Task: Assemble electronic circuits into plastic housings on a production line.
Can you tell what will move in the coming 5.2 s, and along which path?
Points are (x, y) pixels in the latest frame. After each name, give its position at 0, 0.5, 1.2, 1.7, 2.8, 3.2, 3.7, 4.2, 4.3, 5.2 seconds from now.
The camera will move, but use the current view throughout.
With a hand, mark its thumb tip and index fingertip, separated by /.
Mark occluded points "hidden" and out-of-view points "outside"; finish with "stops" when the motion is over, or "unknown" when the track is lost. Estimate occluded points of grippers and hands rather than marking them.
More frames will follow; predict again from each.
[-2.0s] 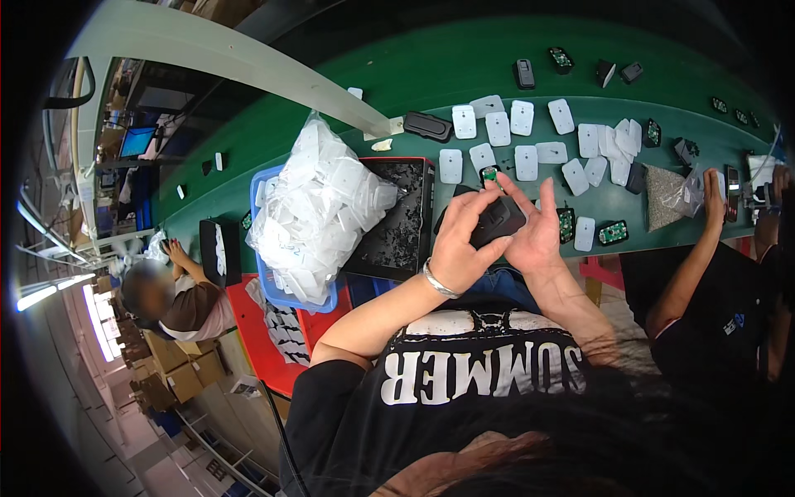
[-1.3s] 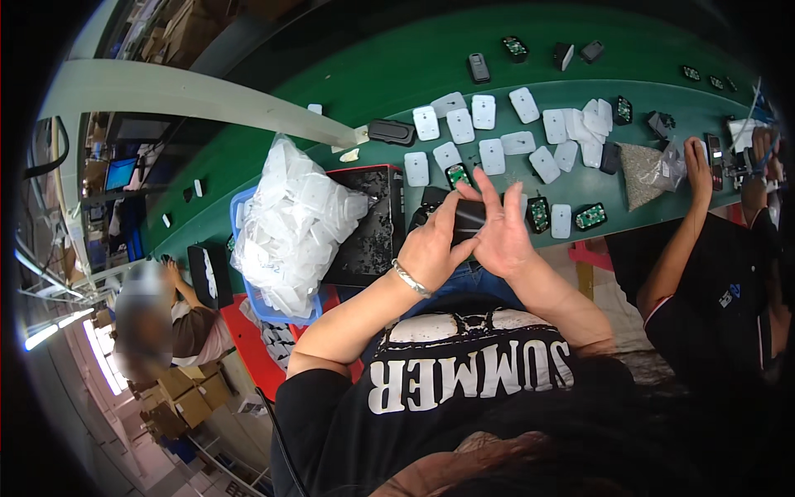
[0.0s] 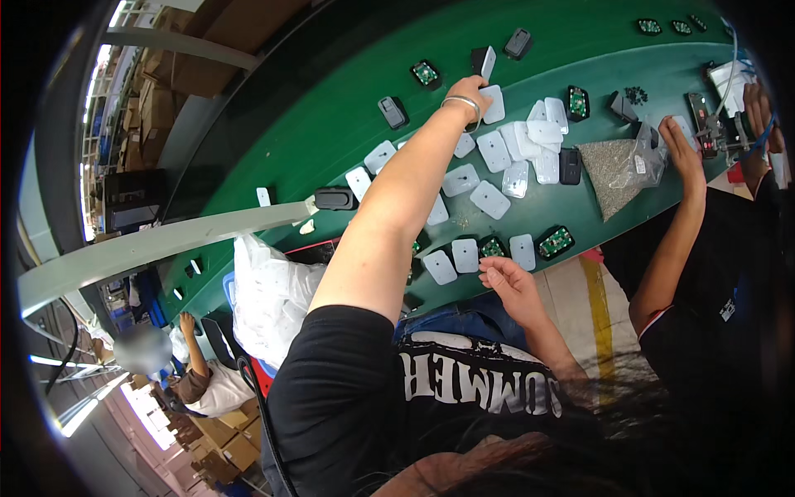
white plastic cover: hidden hidden hidden hidden hidden hidden hidden (267, 327) (288, 334) (351, 327)
small black button: hidden hidden hidden hidden (336, 321) (336, 320) hidden hidden hidden (362, 328)
left hand: (496, 101)/(489, 84) (492, 101)/(478, 85) (285, 337)/(284, 332) (372, 296)/(368, 288) (335, 323)/(336, 309) (337, 321)/(339, 310) (267, 308)/(265, 305) (269, 339)/(266, 333) (288, 344)/(282, 340) (353, 340)/(350, 319)
right hand: (497, 271)/(488, 262) (478, 287)/(471, 278) (388, 321)/(387, 316) (349, 296)/(350, 290) (341, 320)/(336, 317) (339, 317)/(337, 315) (342, 314)/(339, 311) (337, 322)/(335, 319) (324, 330)/(322, 328) (374, 329)/(366, 325)

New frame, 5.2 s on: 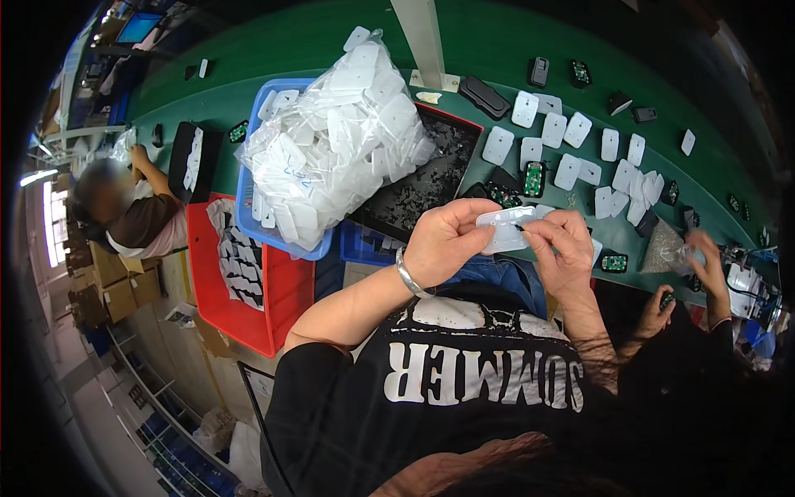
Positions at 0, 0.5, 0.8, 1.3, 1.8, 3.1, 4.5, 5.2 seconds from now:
white plastic cover: (504, 219) (503, 236) (505, 236) (507, 224) (519, 234) (598, 266) (578, 223) (567, 228)
black housing with green circuit board: (533, 179) (533, 179) (533, 179) (533, 179) (533, 179) (533, 179) (539, 205) (505, 180)
small black button: (519, 227) (513, 234) (512, 236) (511, 230) hidden (599, 265) (578, 219) (566, 223)
left hand: (497, 234)/(504, 210) (499, 238)/(511, 221) (505, 242)/(516, 220) (509, 232)/(516, 217) (518, 243)/(525, 231) (507, 220)/(513, 192) (540, 224)/(554, 182) (524, 199)/(517, 165)
right hand: (532, 236)/(537, 227) (537, 243)/(536, 235) (540, 251)/(532, 240) (528, 248)/(537, 227) (527, 249)/(526, 239) (630, 260)/(615, 245) (607, 204)/(586, 197) (608, 208)/(568, 195)

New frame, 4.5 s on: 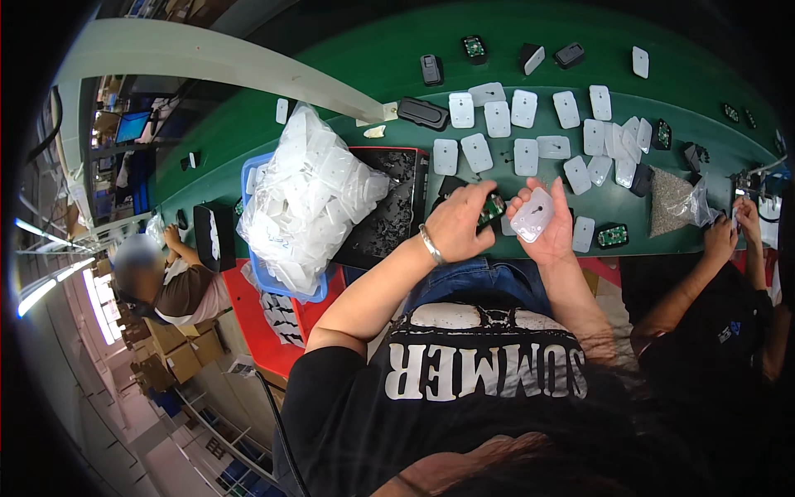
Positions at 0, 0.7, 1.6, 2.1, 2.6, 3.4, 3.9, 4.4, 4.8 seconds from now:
white plastic cover: (533, 215) (508, 228) (511, 218) (477, 240) (493, 182) (511, 187) stops
black housing with green circuit board: (488, 209) (432, 201) (485, 223) (467, 231) hidden hidden hidden hidden hidden
black housing with green circuit board: (473, 48) (473, 48) (473, 48) (473, 48) (473, 48) (473, 48) (473, 48) (446, 30) (524, 252)
small black button: (538, 209) (513, 221) hidden hidden hidden hidden hidden hidden hidden
left hand: (495, 227)/(495, 180) (451, 214)/(443, 181) (503, 254)/(493, 203) (477, 250)/(481, 212) (496, 183)/(498, 158) (516, 185)/(515, 166) (459, 77)/(439, 65) (446, 58)/(421, 46) (506, 265)/(531, 233)
right hand: (568, 182)/(539, 183) (559, 189)/(505, 193) (545, 207)/(497, 191) (489, 250)/(486, 223) (499, 255)/(493, 245) (504, 254)/(499, 246) (505, 244)/(498, 236) (514, 247)/(508, 238) (536, 254)/(532, 238)

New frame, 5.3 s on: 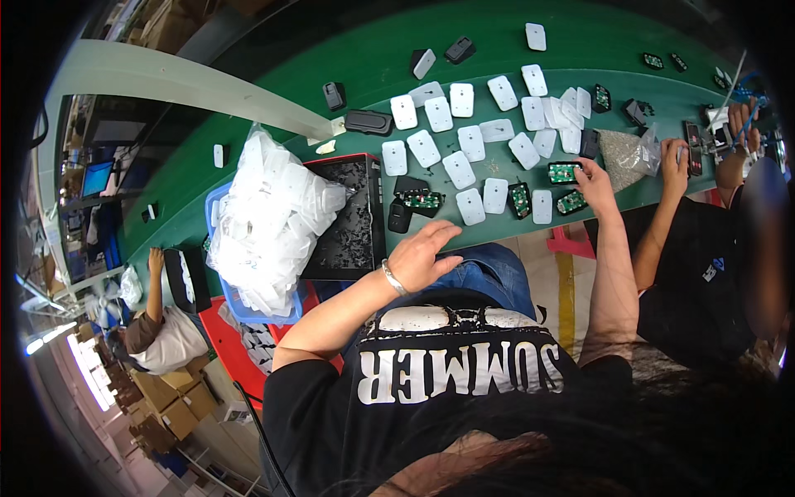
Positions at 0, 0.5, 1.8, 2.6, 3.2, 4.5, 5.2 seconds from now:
white plastic cover: hidden hidden hidden (250, 222) (289, 270) (403, 242) (428, 239)
left hand: (463, 261)/(465, 230) (442, 269)/(440, 244) (390, 266)/(385, 254) (255, 226)/(253, 233) (293, 275)/(291, 256) (401, 246)/(407, 225) (428, 248)/(437, 225)
right hand: (582, 172)/(581, 164) (575, 171)/(575, 161) (473, 246)/(461, 237) (405, 237)/(405, 234) (377, 202)/(381, 204) (430, 235)/(428, 227) (454, 237)/(447, 230)

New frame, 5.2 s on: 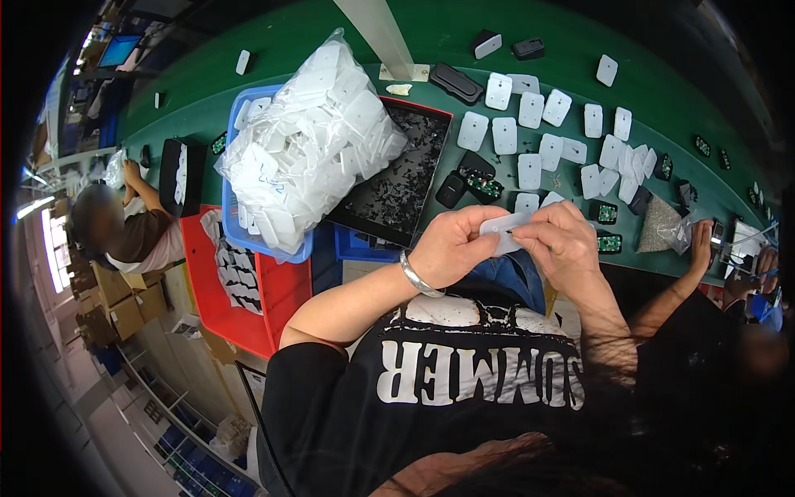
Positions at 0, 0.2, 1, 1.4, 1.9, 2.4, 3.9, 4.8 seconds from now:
white plastic cover: (504, 231) (506, 228) (508, 208) (506, 213) (520, 211) (517, 204) (546, 222) (579, 264)
small black button: (511, 231) (513, 228) (517, 213) (515, 214) (528, 215) (524, 210) (552, 219) (584, 261)
left hand: (503, 240)/(515, 220) (506, 239)/(515, 218) (509, 220)/(512, 199) (510, 218)/(514, 201) (525, 220)/(527, 204) (522, 212)/(526, 199) (543, 235)/(544, 227) (560, 223)/(578, 216)
right hand: (532, 239)/(531, 232) (535, 236)/(534, 231) (530, 225)/(537, 221) (536, 224)/(543, 210) (538, 224)/(537, 210) (538, 219)/(534, 205) (588, 215)/(552, 198) (614, 267)/(594, 241)

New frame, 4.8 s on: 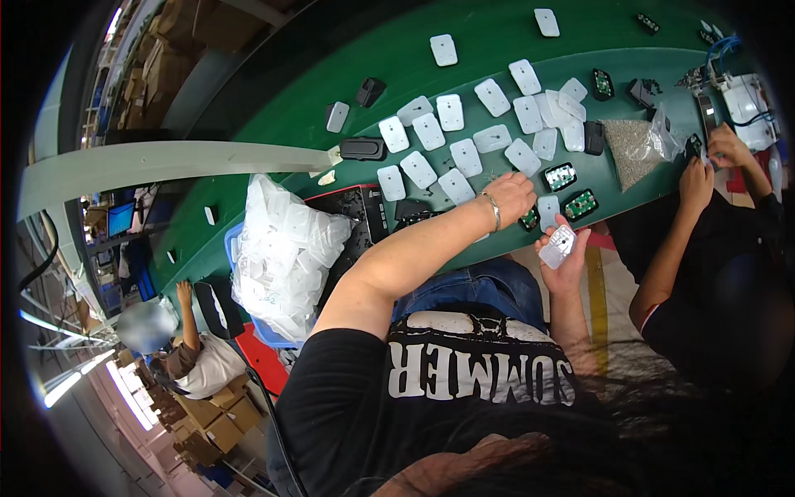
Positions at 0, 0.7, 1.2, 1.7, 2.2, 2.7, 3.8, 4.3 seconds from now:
white plastic cover: (558, 246) (492, 237) (485, 232) (478, 227) (471, 222) (461, 238) hidden (464, 249)
black housing with green circuit board: (528, 216) (445, 225) (457, 227) (458, 226) (446, 228) (430, 229) (454, 250) (446, 254)
small black button: (562, 241) (494, 230) hidden hidden hidden hidden hidden hidden
left hand: (522, 216)/(535, 199) (454, 222)/(452, 199) (474, 236)/(457, 208) (478, 243)/(461, 208) (466, 243)/(451, 209) (451, 243)/(438, 211) (473, 271)/(464, 228) (465, 274)/(459, 229)
right hand: (597, 230)/(564, 214) (540, 200)/(478, 202) (511, 198)/(452, 197) (509, 205)/(456, 197) (499, 202)/(446, 199) (495, 200)/(440, 201) (455, 307)/(482, 197) (438, 307)/(475, 204)

